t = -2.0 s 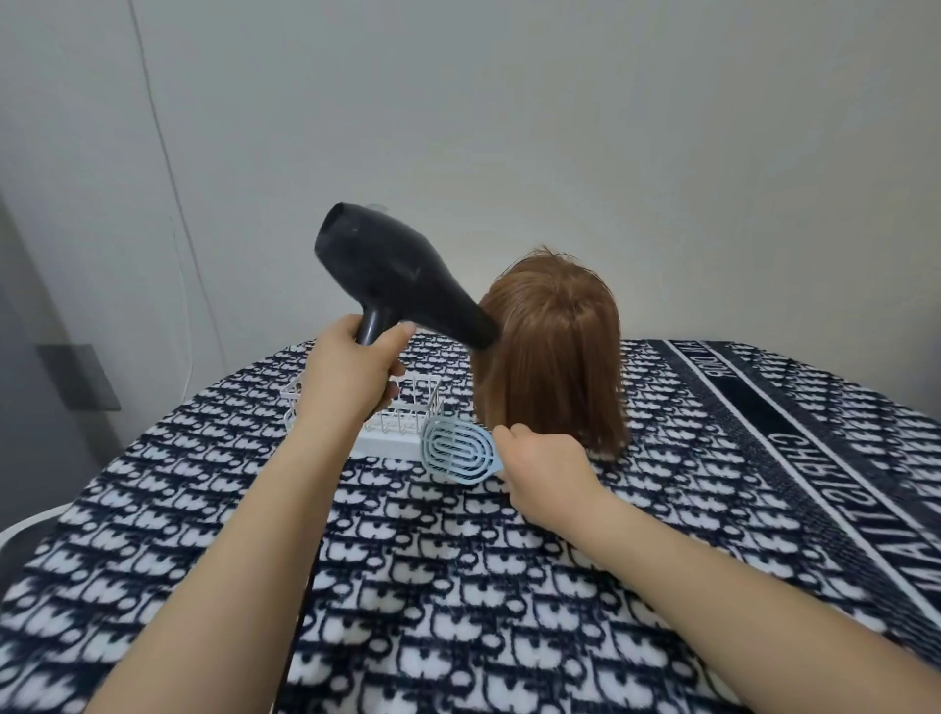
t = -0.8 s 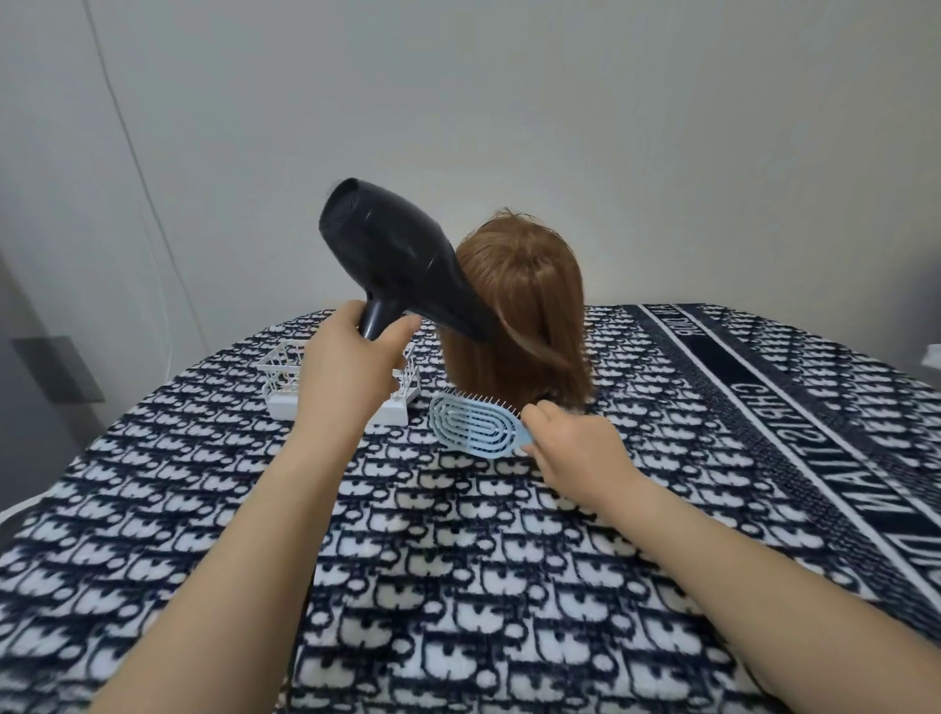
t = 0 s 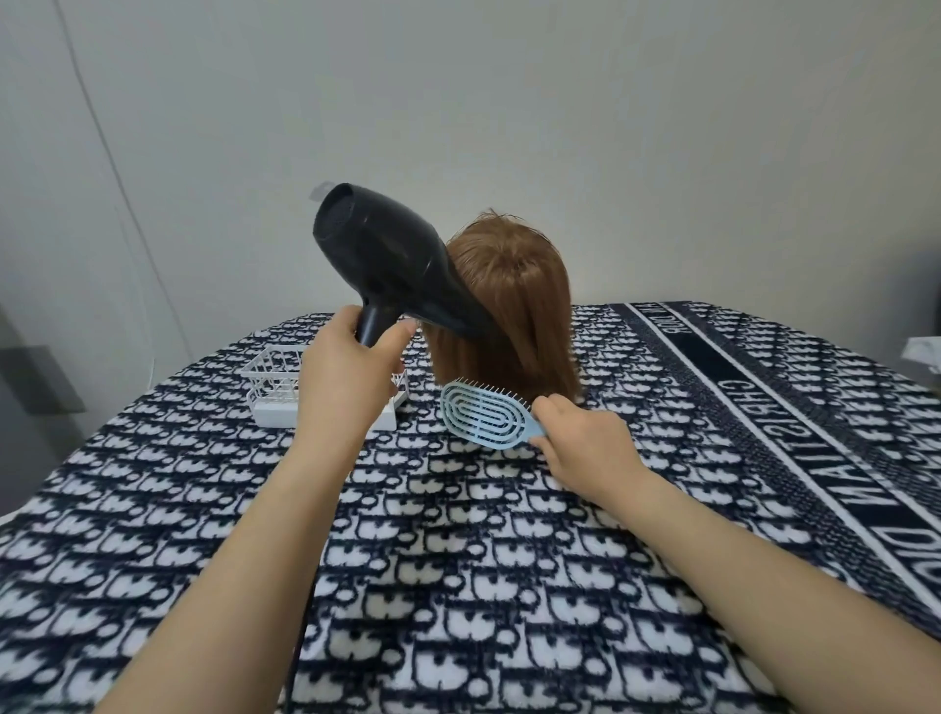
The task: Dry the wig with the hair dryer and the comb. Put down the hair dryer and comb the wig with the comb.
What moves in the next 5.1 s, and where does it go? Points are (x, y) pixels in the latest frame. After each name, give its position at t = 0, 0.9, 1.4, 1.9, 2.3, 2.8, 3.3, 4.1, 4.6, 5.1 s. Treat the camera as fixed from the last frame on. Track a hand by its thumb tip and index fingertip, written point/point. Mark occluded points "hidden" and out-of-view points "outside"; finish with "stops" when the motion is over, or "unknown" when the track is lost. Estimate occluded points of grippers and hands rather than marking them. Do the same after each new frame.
black hair dryer: (393, 261) (335, 271) (324, 270) (313, 283) (291, 322) (298, 333) (302, 342) (304, 351) stops
light blue vented hairbrush: (494, 418) (452, 386) (447, 385) (408, 380) (375, 352) (348, 323) (348, 321) (341, 329) (341, 328) (363, 311)
left hand: (406, 315)/(392, 331) (357, 313)/(346, 339) (345, 316)/(331, 343) (323, 337)/(308, 352) (302, 358)/(309, 365) (296, 353)/(310, 361) (281, 357)/(288, 360) (281, 362)/(281, 368) (272, 339)/(254, 341) (340, 304)/(320, 309)
right hand: (533, 439)/(547, 427) (463, 419)/(482, 418) (455, 416)/(476, 421) (402, 413)/(443, 415) (340, 394)/(361, 407) (285, 374)/(307, 372) (277, 358)/(305, 359) (276, 366)/(292, 372) (308, 355)/(314, 375) (334, 335)/(348, 363)

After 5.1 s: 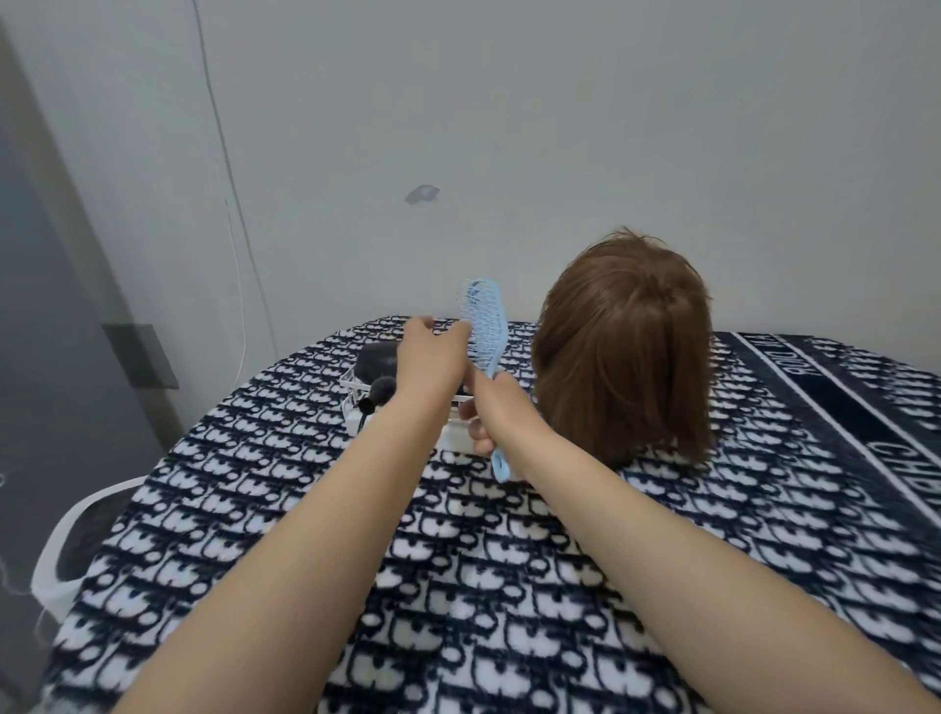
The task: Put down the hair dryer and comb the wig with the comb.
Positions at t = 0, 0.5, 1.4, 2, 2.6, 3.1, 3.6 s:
light blue vented hairbrush: (487, 336) (557, 314) (596, 449) (728, 318) (700, 402) (705, 424) (738, 474)
left hand: (461, 325)/(434, 327) (517, 331)/(489, 308) (627, 304)/(633, 264) (650, 287)/(637, 237) (675, 326)/(655, 259) (673, 326)/(654, 258) (667, 334)/(652, 257)
right hand: (455, 360)/(465, 391) (593, 336)/(586, 371) (638, 443)/(652, 451) (721, 337)/(684, 360) (682, 412)/(653, 430) (690, 432)/(684, 454) (714, 480)/(688, 491)

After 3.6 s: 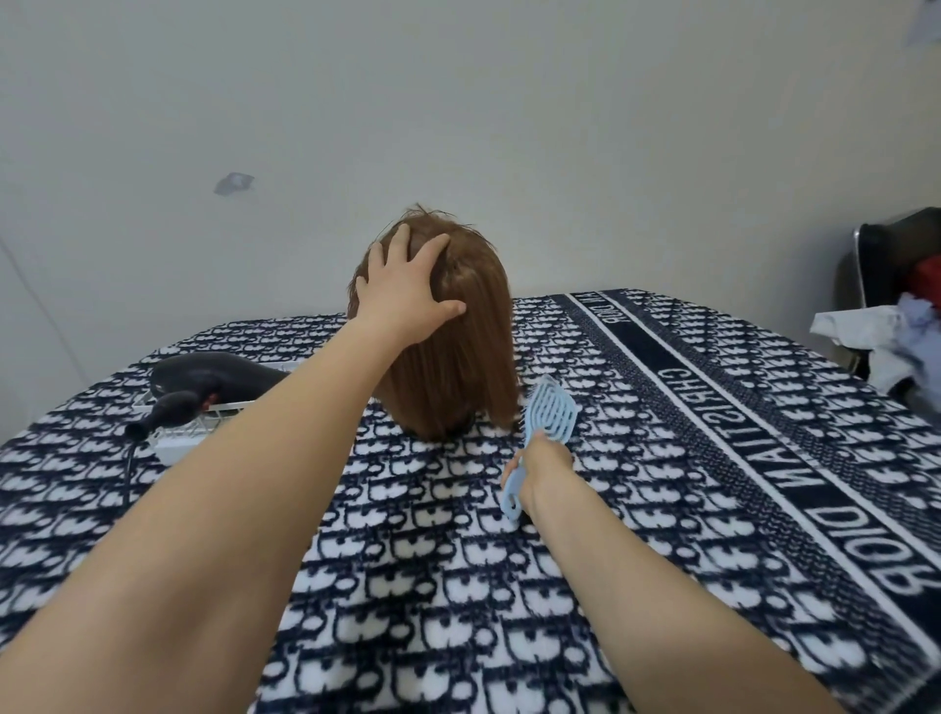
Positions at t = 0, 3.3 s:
light blue vented hairbrush: (547, 420) (281, 475)
left hand: (462, 305)/(440, 232) (222, 483)/(208, 492)
right hand: (531, 429)/(509, 445) (324, 477)/(320, 451)

